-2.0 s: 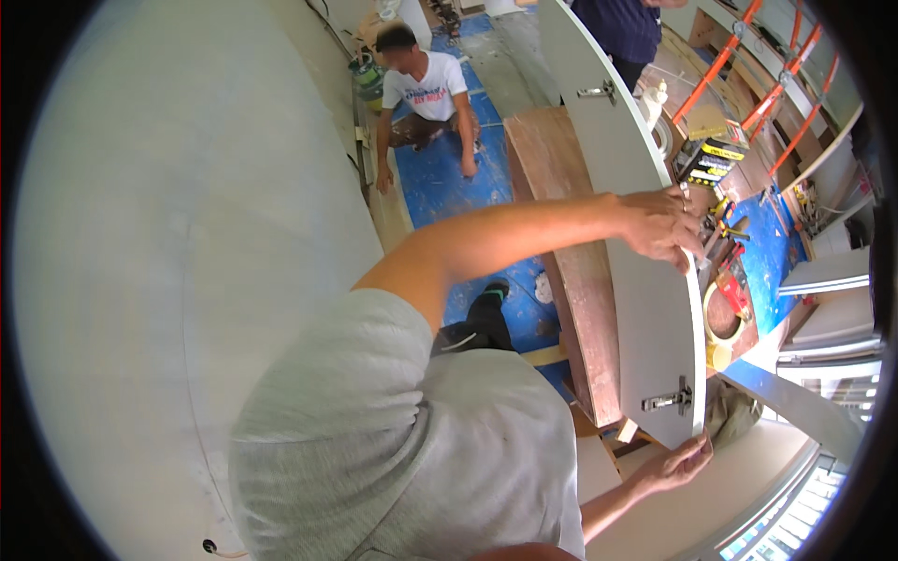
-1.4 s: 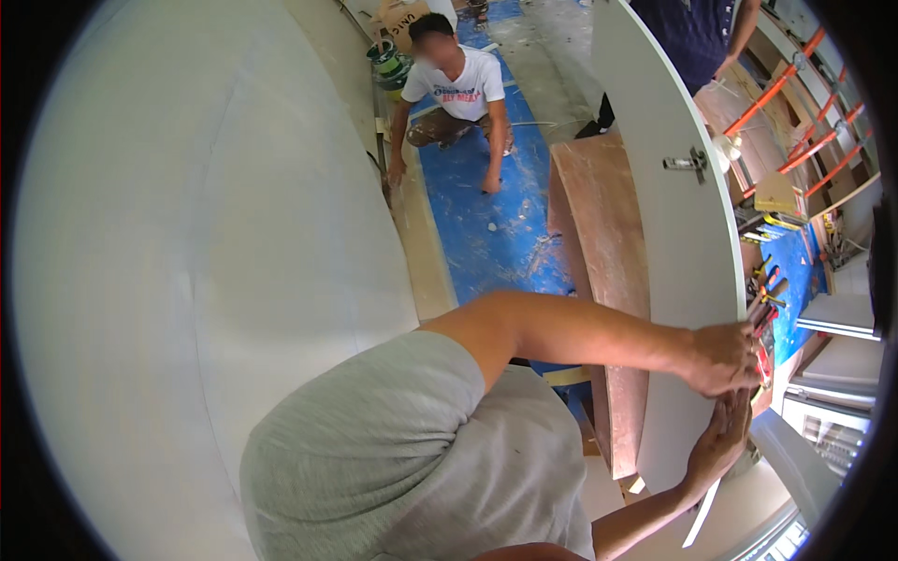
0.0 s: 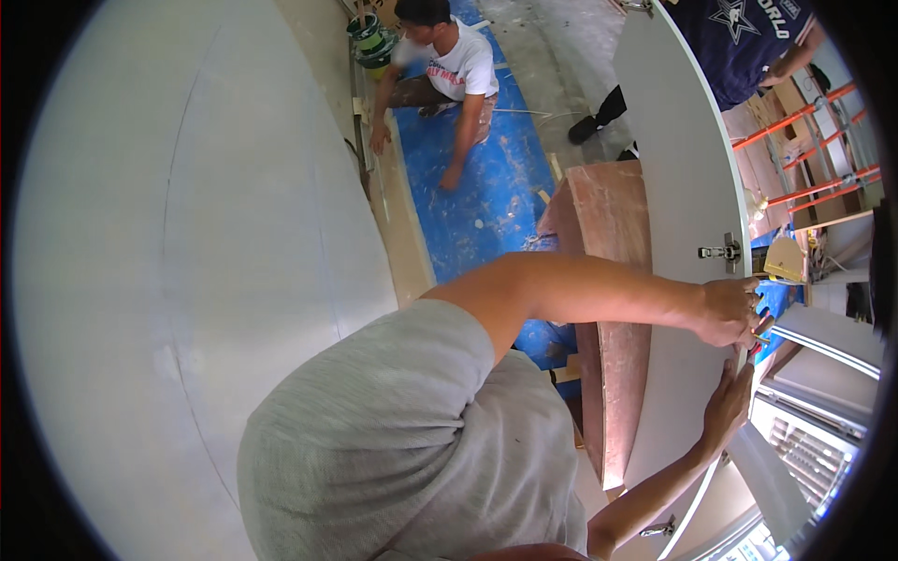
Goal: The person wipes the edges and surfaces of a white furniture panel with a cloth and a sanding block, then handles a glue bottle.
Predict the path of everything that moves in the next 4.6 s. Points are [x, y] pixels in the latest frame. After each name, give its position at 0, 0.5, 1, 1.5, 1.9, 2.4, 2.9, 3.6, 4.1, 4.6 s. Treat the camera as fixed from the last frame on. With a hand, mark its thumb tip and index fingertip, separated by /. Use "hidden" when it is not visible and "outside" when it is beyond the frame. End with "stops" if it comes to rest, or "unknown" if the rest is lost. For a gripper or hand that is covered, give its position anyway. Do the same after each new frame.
white cabinet door panel with hinges: [695, 266] [699, 298] [705, 292] [696, 263] [700, 273] [693, 263] [687, 244] [691, 235] [693, 252] [707, 246]
left hand: [734, 348]/[742, 343] [735, 272]/[755, 257] [739, 259]/[743, 245] [695, 92]/[704, 68] [698, 179]/[708, 143] [746, 194]/[736, 188] [680, 88]/[687, 72] [637, 57]/[642, 39] [642, 79]/[652, 67] [690, 119]/[695, 114]
right hand: [733, 365]/[747, 363] [727, 360]/[736, 372] [726, 362]/[733, 372] [726, 365]/[733, 380] [727, 370]/[733, 384] [718, 370]/[734, 375] [703, 370]/[721, 375] [655, 376]/[670, 394] [658, 377]/[676, 386] [684, 376]/[707, 375]

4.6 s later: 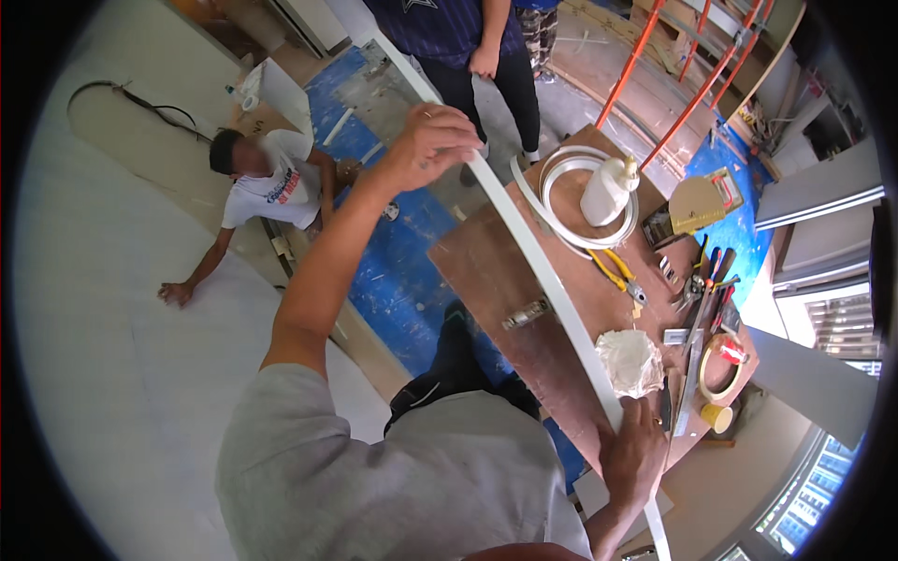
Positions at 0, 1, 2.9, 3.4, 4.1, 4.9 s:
white cabinet door panel with hinges: [547, 288] [528, 243] [534, 213] [533, 229] [575, 294] [598, 320]
left hand: [471, 153]/[474, 142] [440, 82]/[443, 57] [434, 14]/[448, 28] [426, 25]/[441, 30] [493, 72]/[501, 55] [650, 403]/[698, 365]
right hand: [593, 421]/[624, 407] [632, 411]/[663, 409] [657, 400]/[685, 396] [661, 401]/[691, 397] [666, 369]/[690, 366] [695, 440]/[715, 429]

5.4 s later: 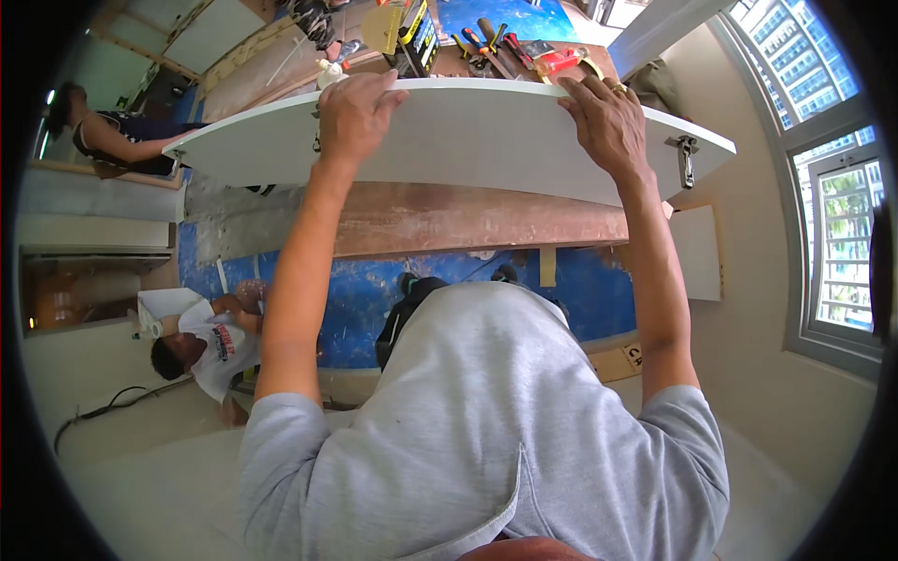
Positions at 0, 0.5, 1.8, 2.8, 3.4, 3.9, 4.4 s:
white cabinet door panel with hinges: [414, 137] [482, 139] [429, 159] [327, 147] [376, 142] [373, 143] [364, 146]
left hand: [415, 102]/[401, 74] [460, 88]/[441, 74] [463, 125]/[473, 96] [272, 134]/[267, 122] [185, 156]/[176, 147] [267, 196]/[285, 194] [289, 162]/[313, 145]
right hand: [566, 103]/[566, 78] [689, 121]/[672, 109] [709, 147]/[706, 144] [455, 118]/[469, 101] [473, 107]/[488, 84] [465, 109]/[484, 82] [464, 121]/[481, 101]

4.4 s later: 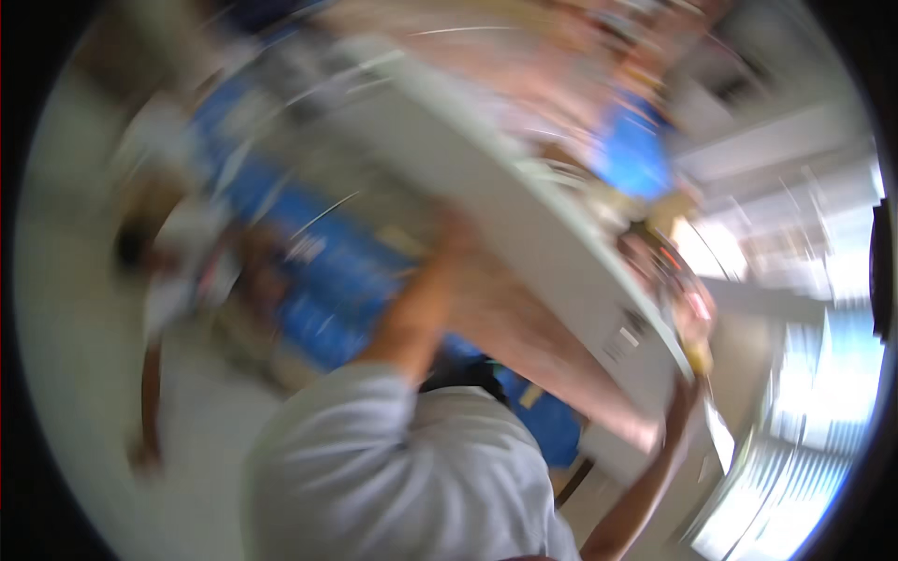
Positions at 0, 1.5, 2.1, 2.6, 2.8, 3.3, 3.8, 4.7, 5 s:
white cabinet door panel with hinges: [575, 280] [501, 341] [503, 353] [503, 353] [510, 355] [492, 349] [472, 343] [492, 343] [490, 336]
left hand: [449, 183]/[475, 181] [334, 261]/[349, 267] [331, 264]/[346, 275] [325, 257]/[343, 266] [326, 259]/[346, 266] [325, 255]/[344, 264] [328, 257]/[349, 266] stops
right hand: [679, 367]/[690, 356] [599, 329]/[598, 336] [584, 322]/[589, 329] [558, 334]/[579, 313] [607, 365]/[631, 364] [544, 308]/[564, 290] [604, 444]/[610, 447] [591, 486]/[580, 477] [589, 478]/[576, 472]

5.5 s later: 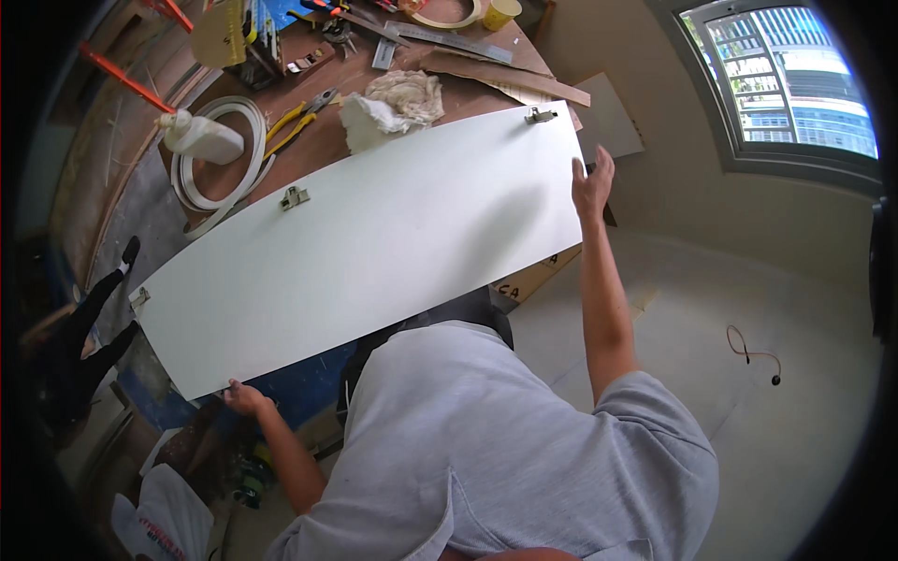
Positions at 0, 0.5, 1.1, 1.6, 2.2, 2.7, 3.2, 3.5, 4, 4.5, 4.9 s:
white cabinet door panel with hinges: [358, 245] [383, 244] [381, 252] [392, 244] [412, 233] [397, 236] [400, 234] [409, 234] [416, 236] [417, 234] [420, 228]
long wooden sanding block: [505, 76] [505, 76] [509, 47] [399, 110] [406, 125] [453, 128] [431, 133] [413, 108] [433, 109] [412, 121] [406, 121]
left hand: [225, 374]/[224, 380] [470, 96]/[498, 62] [486, 39]/[490, 25] [403, 128]/[390, 107] [422, 159]/[406, 140] [464, 151]/[449, 133] [450, 158]/[430, 143] [434, 121]/[416, 105] [445, 132]/[433, 117] [429, 145]/[416, 133] [425, 144]/[409, 130]
right hand: [575, 161]/[597, 148] [567, 119]/[575, 117] [560, 129]/[568, 130] [572, 128]/[569, 143] stops

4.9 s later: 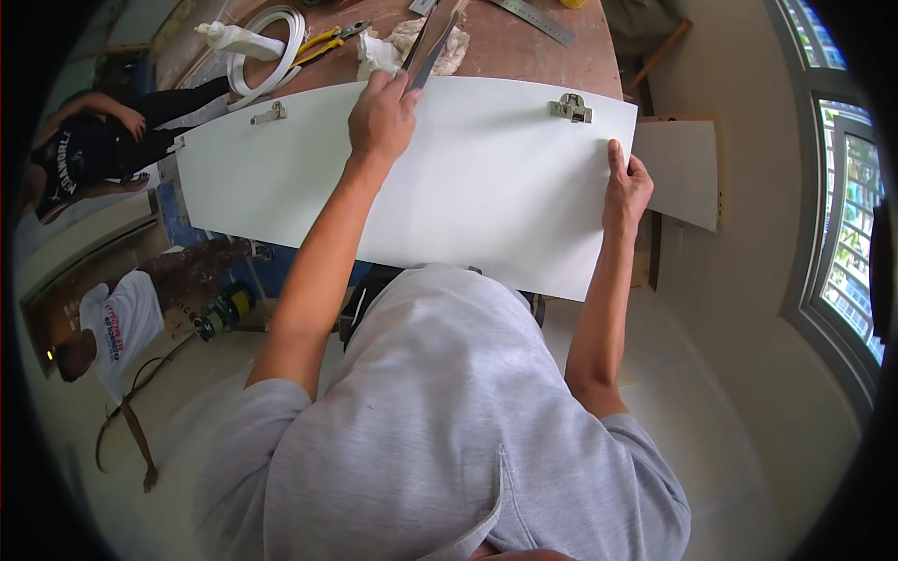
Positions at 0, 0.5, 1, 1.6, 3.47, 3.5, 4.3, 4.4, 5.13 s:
white cabinet door panel with hinges: [386, 175] [381, 177] [382, 180] [367, 176] [350, 185] [349, 185] [347, 178] stops
long wooden sanding block: [418, 67] [416, 78] [404, 78] [458, 82] [348, 106] [332, 108] [291, 97] [315, 91] [291, 95]
left hand: [414, 95]/[404, 77] [407, 110]/[400, 94] [414, 108]/[406, 93] [445, 115]/[437, 97] [346, 141]/[337, 113] [325, 142]/[316, 112] [310, 111]/[297, 107] [324, 114]/[312, 109] [302, 110]/[291, 108]

